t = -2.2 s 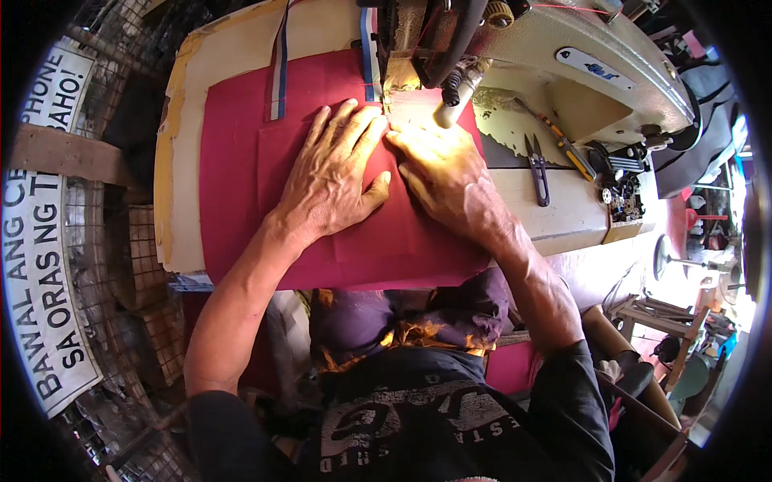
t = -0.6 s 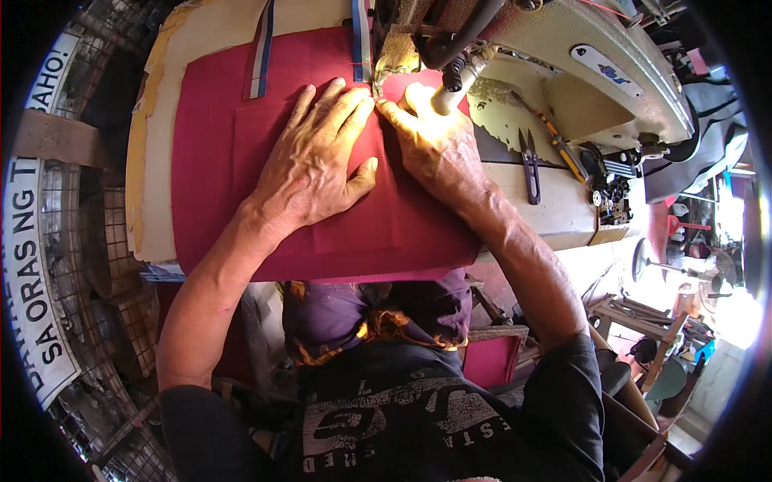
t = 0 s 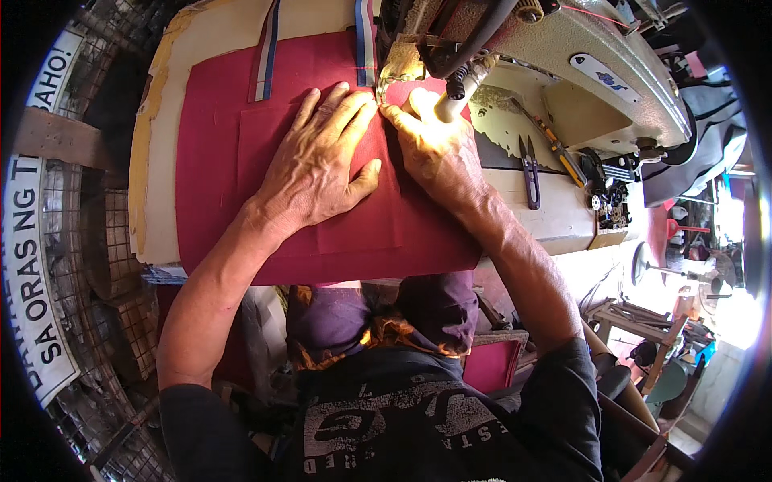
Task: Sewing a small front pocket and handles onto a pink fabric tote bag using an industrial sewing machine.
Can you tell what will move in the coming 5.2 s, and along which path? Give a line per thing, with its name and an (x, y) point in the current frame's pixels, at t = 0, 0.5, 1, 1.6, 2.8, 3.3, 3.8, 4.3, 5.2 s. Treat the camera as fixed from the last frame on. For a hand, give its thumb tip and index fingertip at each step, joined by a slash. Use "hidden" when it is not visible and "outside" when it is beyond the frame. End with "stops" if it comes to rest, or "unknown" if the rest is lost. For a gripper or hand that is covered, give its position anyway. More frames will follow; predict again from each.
right hand: (404, 130)/(392, 111) (416, 111)/(410, 102) (594, 173)/(609, 156) (593, 182)/(603, 166) (589, 184)/(595, 170) (588, 183)/(595, 168) (590, 187)/(595, 172) (585, 181)/(621, 169) (447, 207)/(442, 187)

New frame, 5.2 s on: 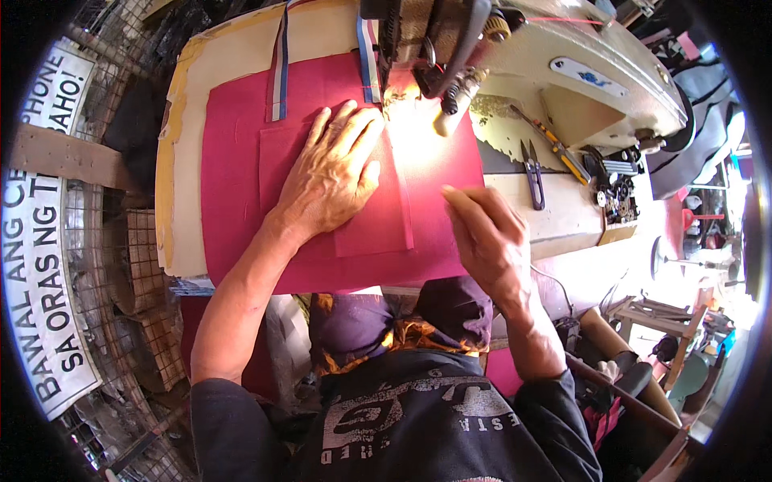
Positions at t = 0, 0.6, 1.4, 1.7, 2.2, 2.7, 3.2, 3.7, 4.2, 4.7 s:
pink tote bag panel with pocket and striped handle: (341, 174) (351, 190) (337, 189) stops
left hand: (372, 164)/(382, 119) (378, 213)/(385, 205) (274, 198)/(281, 174) (274, 198)/(287, 175) (272, 199)/(287, 177) (279, 200)/(287, 181) (373, 226)/(384, 207) (360, 218)/(367, 207) (353, 214)/(354, 206) (364, 215)/(357, 210)
right hand: (456, 212)/(450, 193) (431, 254)/(425, 235) (426, 315)/(414, 302) (428, 248)/(422, 227) (427, 252)/(416, 223) (429, 252)/(421, 223) (407, 230)/(400, 209) (396, 146)/(378, 141) (383, 204)/(370, 189) (380, 212)/(371, 201)

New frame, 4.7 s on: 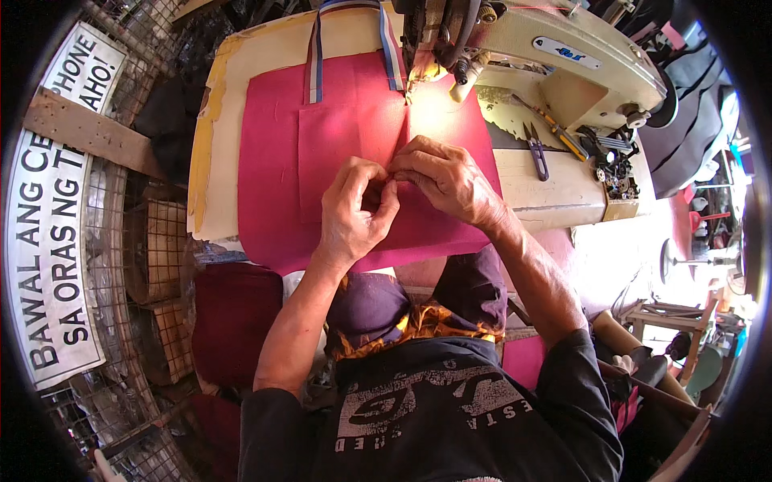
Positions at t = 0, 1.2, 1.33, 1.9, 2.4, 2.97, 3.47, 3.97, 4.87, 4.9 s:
pink tote bag panel with pocket and striped handle: (364, 154) (367, 162) (366, 165) (365, 164) (373, 162) (373, 148) (373, 143) (370, 136) stops
left hand: (390, 182)/(384, 174) (396, 132)/(423, 126) (401, 136)/(426, 129) (418, 167)/(430, 128) (415, 178)/(428, 139) (421, 186)/(420, 138) (410, 183)/(419, 146) (398, 168)/(413, 140) (395, 149)/(410, 131) (394, 148)/(409, 131)
right hand: (403, 180)/(396, 169) (433, 209)/(428, 192) (433, 210)/(429, 192) (436, 226)/(433, 197) (436, 243)/(431, 200) (431, 245)/(429, 199) (430, 238)/(428, 189) (424, 218)/(422, 169) (424, 194)/(422, 147) (424, 194)/(421, 147)

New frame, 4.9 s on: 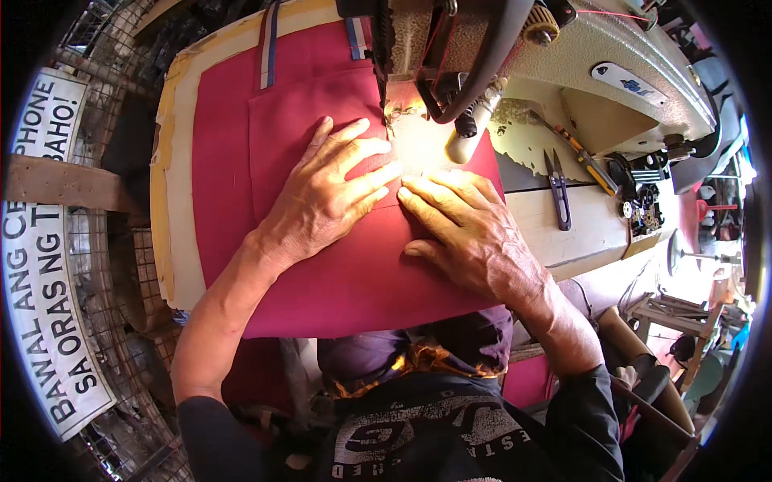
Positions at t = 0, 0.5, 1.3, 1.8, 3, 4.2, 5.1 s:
pink tote bag panel with pocket and striped handle: (344, 181) (343, 185) (339, 192) (357, 221) (351, 199) (334, 170) (338, 152)
sewing machine handwheel: (712, 135) (712, 135) (712, 135) (712, 135) (712, 135) (712, 135) (711, 112)
left hand: (376, 190)/(394, 167) (366, 202)/(374, 171) (357, 194)/(362, 181) (366, 197)/(369, 180) (350, 203)/(396, 184) (358, 205)/(374, 159) (365, 185)/(383, 140)
right hand: (414, 254)/(409, 194) (404, 205)/(409, 189) (421, 197)/(410, 180) (423, 192)/(413, 176) (442, 215)/(415, 192) (540, 205)/(522, 169) (689, 52)/(687, 67)

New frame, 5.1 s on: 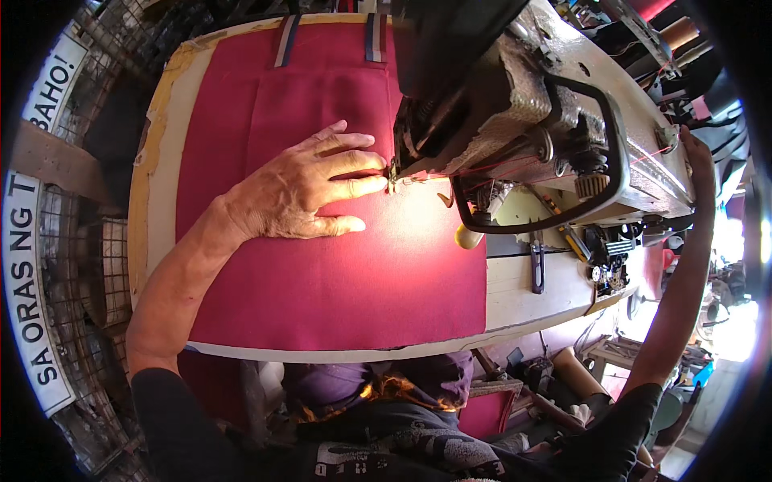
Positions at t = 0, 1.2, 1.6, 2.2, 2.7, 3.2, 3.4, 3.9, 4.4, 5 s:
pink tote bag panel with pocket and striped handle: (335, 190) (337, 190) (325, 217) (366, 247) (352, 251) (353, 249) (360, 257) (374, 269) (381, 264) (372, 268)
purple thread snips: (537, 259) (537, 259) (537, 259) (561, 272) stops
sewing machine handwheel: (692, 181) (694, 200) (680, 201) stops
left hand: (357, 227)/(382, 185) (354, 221)/(378, 180) (387, 221)/(377, 171) (414, 229)/(366, 180) (354, 245)/(359, 215) (305, 209)/(289, 144) (344, 260)/(335, 222) (379, 306)/(390, 296) (294, 252)/(320, 239) (291, 247)/(308, 234)
right hand: (683, 125)/(677, 137) (687, 195)/(695, 187) (576, 252)/(581, 235) (545, 273)/(548, 263) (533, 281)/(542, 265) (461, 309)/(466, 294) (461, 308)/(467, 293) (456, 313)/(461, 299) (388, 192)/(368, 177) (346, 210)/(342, 197)

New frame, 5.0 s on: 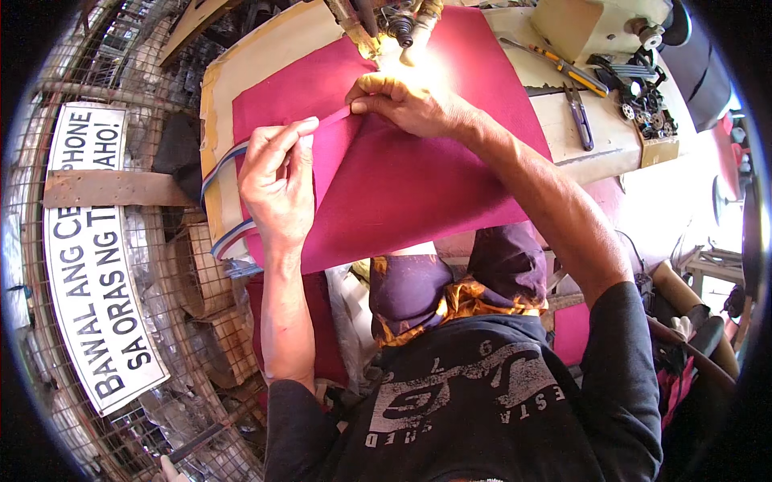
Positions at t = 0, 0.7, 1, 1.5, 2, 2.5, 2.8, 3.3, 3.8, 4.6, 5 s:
pink tote bag panel with pocket and striped handle: (386, 145) (388, 145) (390, 144) (390, 141) (384, 143) (355, 159) (352, 158) (365, 156) (362, 146) (378, 145) (381, 137)
left hand: (309, 137)/(313, 118) (318, 146)/(308, 126) (325, 139)/(318, 131) (328, 136)/(324, 128) (399, 176)/(391, 169) (279, 141)/(288, 120) (256, 133)/(246, 108) (271, 122)/(268, 96) (317, 136)/(316, 108) (405, 138)/(400, 98) (408, 134)/(398, 92)
right hand: (351, 109)/(349, 104) (328, 131)/(325, 126) (331, 133)/(328, 126) (389, 90)/(373, 88) (431, 188)/(412, 154) (434, 165)/(419, 152) (443, 163)/(426, 151) (450, 155)/(428, 144) (445, 193)/(425, 149) (439, 223)/(423, 179) (440, 224)/(426, 175)

